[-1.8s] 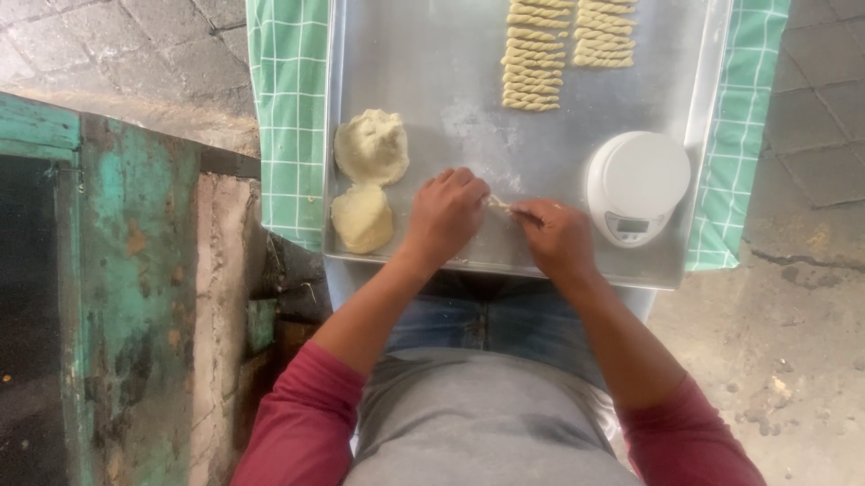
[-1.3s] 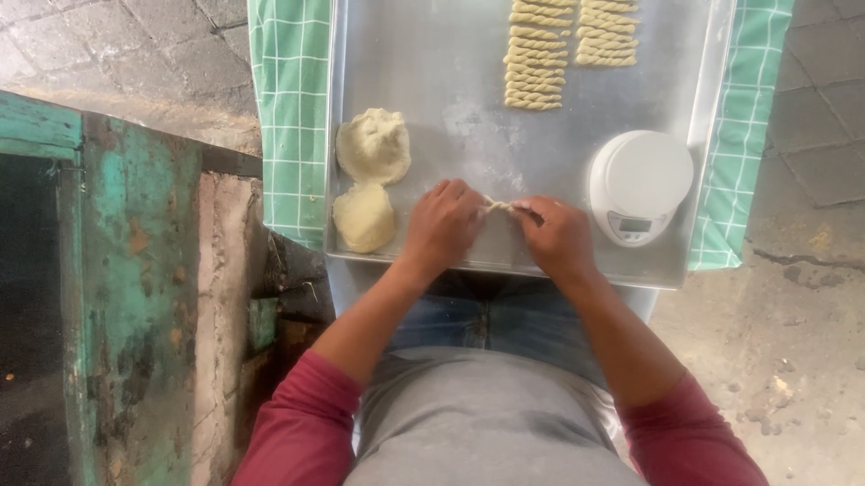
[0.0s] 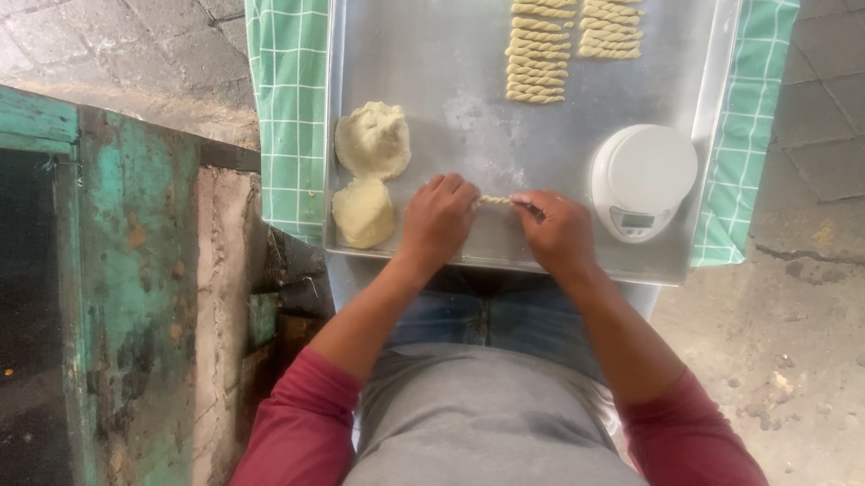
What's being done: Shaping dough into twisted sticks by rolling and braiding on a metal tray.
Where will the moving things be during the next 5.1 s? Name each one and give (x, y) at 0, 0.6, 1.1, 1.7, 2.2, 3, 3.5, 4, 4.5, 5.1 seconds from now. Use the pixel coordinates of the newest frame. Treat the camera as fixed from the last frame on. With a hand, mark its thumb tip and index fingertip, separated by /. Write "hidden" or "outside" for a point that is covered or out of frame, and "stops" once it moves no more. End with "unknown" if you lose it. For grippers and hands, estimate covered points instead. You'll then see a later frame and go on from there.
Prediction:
twisted dough stick: (496, 201) (493, 205) (494, 211) (513, 185) (615, 63) (613, 62) (605, 67) stops
left hand: (474, 201)/(474, 199) (470, 206)/(470, 205) (471, 215)/(471, 213) (487, 188)/(488, 184) (576, 64)/(591, 68) (575, 53)/(585, 58) (554, 70)/(561, 46) (422, 145)/(390, 96) (400, 133)/(399, 123) (406, 126)/(404, 130)
right hand: (514, 204)/(516, 199) (511, 204)/(513, 202) (511, 211)/(515, 207) (535, 189)/(538, 186) (643, 61)/(637, 58) (637, 58)/(644, 57) (654, 61)/(655, 60) (459, 251)/(465, 244) (454, 218)/(456, 209) (418, 157)/(419, 146)

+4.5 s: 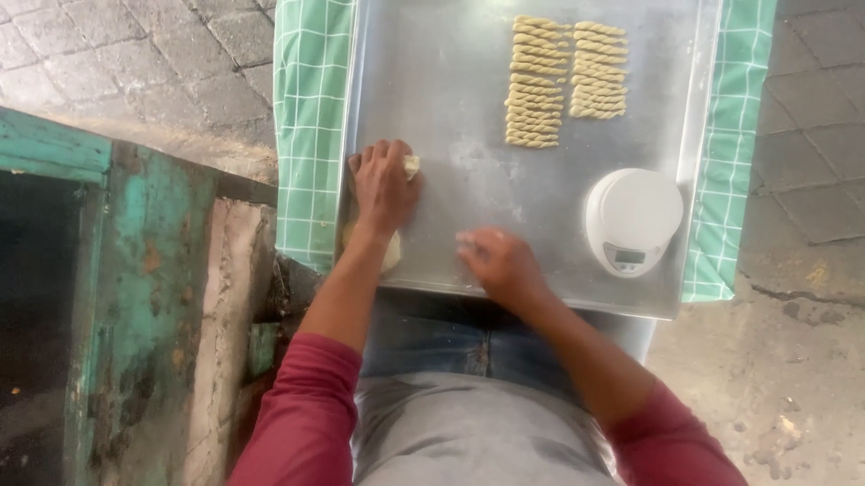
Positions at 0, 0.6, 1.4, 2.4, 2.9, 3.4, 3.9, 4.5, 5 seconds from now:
small dough piece: hidden (422, 181) (502, 240) (501, 237) (642, 210) (652, 212) stops
tiny dough scrap: hidden hidden hidden hidden (487, 221) (495, 230) (505, 239) (506, 246) (499, 236)
left hand: (410, 169)/(409, 160) (415, 163)/(414, 166) (488, 240)/(494, 214) (498, 242)/(501, 239) (485, 221)/(488, 215) (491, 231)/(490, 226) (499, 244)/(505, 241) (503, 247)/(506, 246) (494, 245)/(495, 236)
right hand: (459, 247)/(461, 239) (426, 190)/(428, 181) (508, 233)/(508, 228) (502, 241)/(502, 237) (645, 209)/(645, 209) (556, 236)/(560, 229) (503, 257)/(510, 238) (509, 253)/(512, 245) (523, 248)/(526, 243)

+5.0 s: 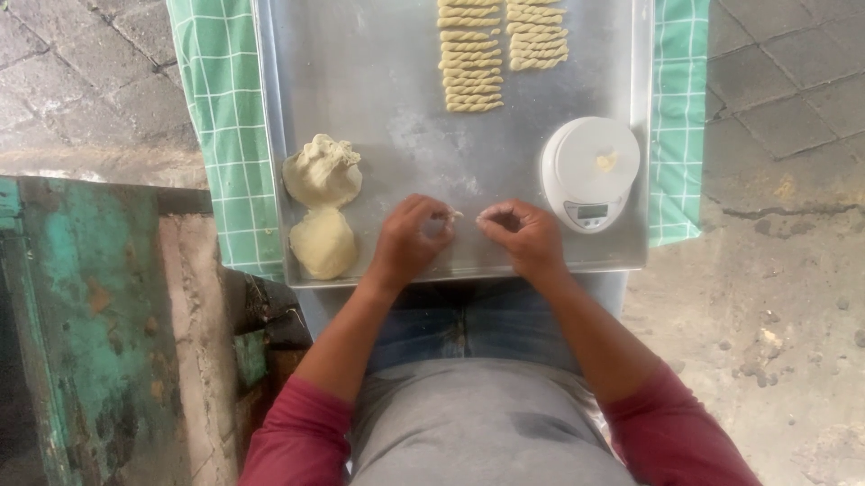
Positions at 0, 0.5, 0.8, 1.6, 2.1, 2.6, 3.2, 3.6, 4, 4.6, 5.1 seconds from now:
small dough piece: (607, 162) (607, 162) (601, 163) (607, 162) (607, 162) (607, 162) (607, 162) (607, 162) (604, 161) (536, 172) (461, 201)
tiny dough scrap: (454, 213) (450, 207) (451, 206) (454, 206) (458, 213) (464, 223) (468, 230) (454, 215) (454, 213) hidden hidden
left hand: (451, 223)/(450, 214) (446, 215)/(447, 207) (446, 214)/(446, 207) (447, 211)/(448, 205) (451, 217)/(451, 211) (460, 229)/(460, 221) (466, 237)/(469, 233) (451, 220)/(452, 215) (450, 217)/(450, 213) (331, 163)/(331, 162) (328, 157)/(326, 154)
right hand: (481, 222)/(484, 215) (617, 162)/(622, 158) (603, 163)/(606, 163) (455, 251)/(459, 237) (457, 250)/(459, 232) (468, 229)/(469, 216) (472, 229)/(474, 223) (510, 212)/(513, 208) (596, 169)/(617, 158) (539, 173)/(545, 168) (463, 202)/(464, 194)

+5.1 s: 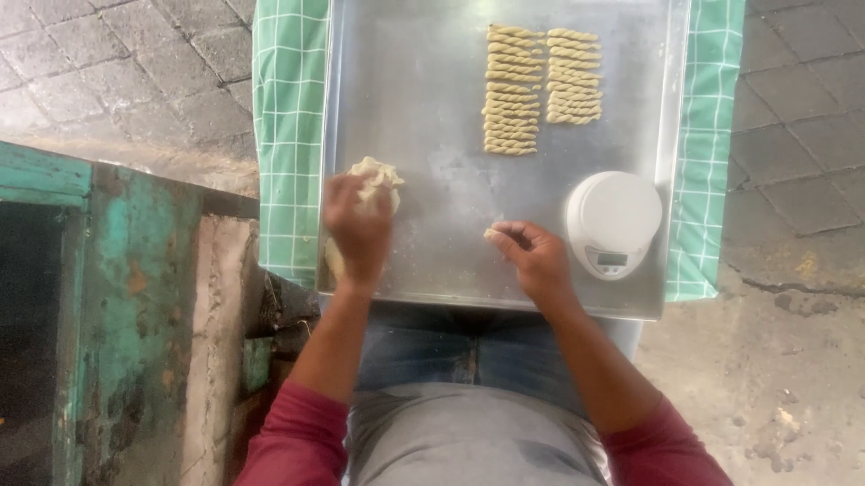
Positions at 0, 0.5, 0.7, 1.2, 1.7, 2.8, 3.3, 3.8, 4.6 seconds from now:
small dough piece: (491, 234) (480, 232) (481, 239) (487, 245) (489, 246) (481, 243) (469, 246) (473, 248) (467, 245)
left hand: (376, 179)/(375, 176) (478, 234)/(479, 230) (481, 242)/(483, 239) (480, 243)/(478, 243) (484, 246)/(487, 241) (475, 236)/(489, 248) (466, 240)/(480, 246) (476, 245)/(491, 235) (469, 241)/(479, 240)
right hand: (492, 234)/(494, 228) (491, 235)/(488, 209) (486, 236)/(486, 212) (480, 235)/(462, 247) (486, 238)/(478, 256) (480, 242)/(476, 228) (472, 248)/(464, 232) (476, 246)/(471, 235) (470, 252)/(463, 230)

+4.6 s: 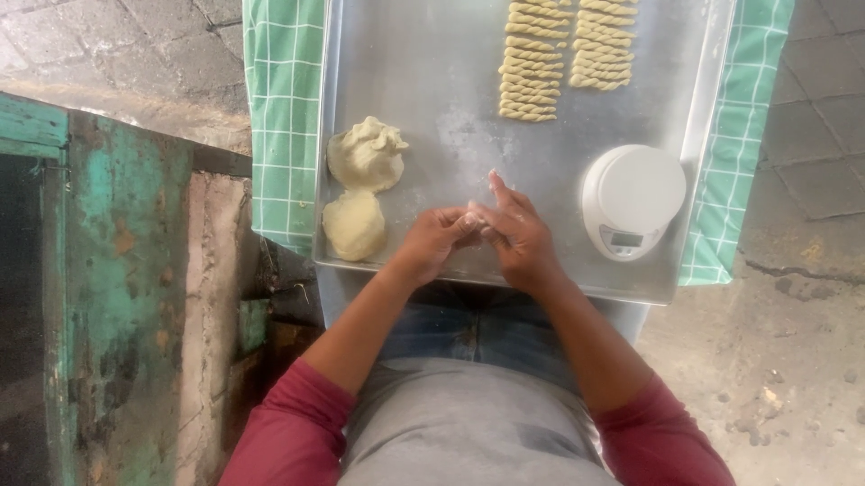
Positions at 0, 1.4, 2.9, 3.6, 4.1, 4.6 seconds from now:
small dough piece: (476, 219) (474, 192) hidden hidden hidden hidden
left hand: (478, 215)/(489, 213) (350, 121)/(364, 99) (315, 65)/(323, 68) (325, 70)/(328, 66) stops
right hand: (479, 227)/(473, 203) (491, 175)/(495, 158) (391, 73)/(402, 22) (402, 87)/(404, 37) (400, 102)/(406, 49) (409, 126)/(413, 74)

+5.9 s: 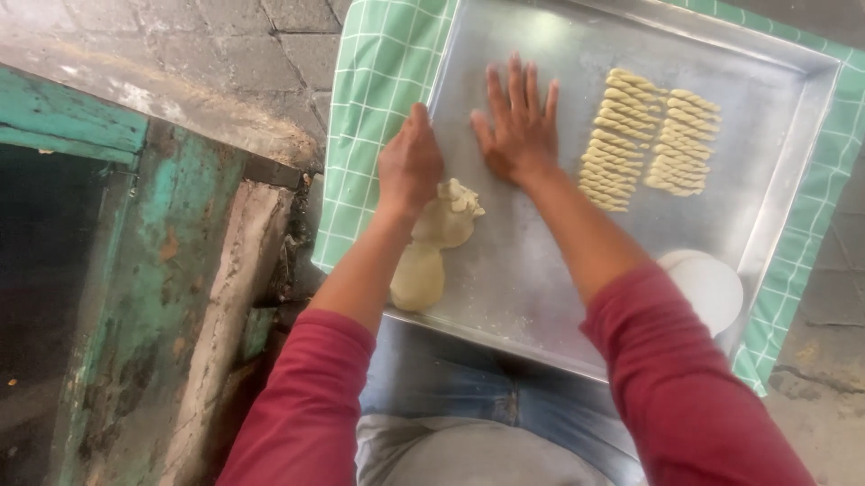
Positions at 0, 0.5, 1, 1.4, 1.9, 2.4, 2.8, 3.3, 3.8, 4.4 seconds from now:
small dough piece: hidden hidden hidden hidden (507, 163) (517, 155) hidden hidden hidden (534, 242)
left hand: (416, 139)/(424, 132) (413, 146)/(426, 137) (427, 134)/(427, 128) (427, 133)/(427, 126) (415, 141)/(424, 132) (414, 145)/(425, 129) (429, 130)/(426, 123) (416, 140)/(425, 129) (418, 139)/(426, 127) (502, 210)/(504, 178)
right hand: (475, 112)/(492, 64) (490, 183)/(499, 139) (491, 182)/(495, 139) (482, 127)/(491, 85) (478, 110)/(488, 66) (480, 83)/(490, 41) (482, 164)/(498, 119) (475, 129)/(496, 79) (477, 120)/(492, 71) (554, 237)/(557, 196)

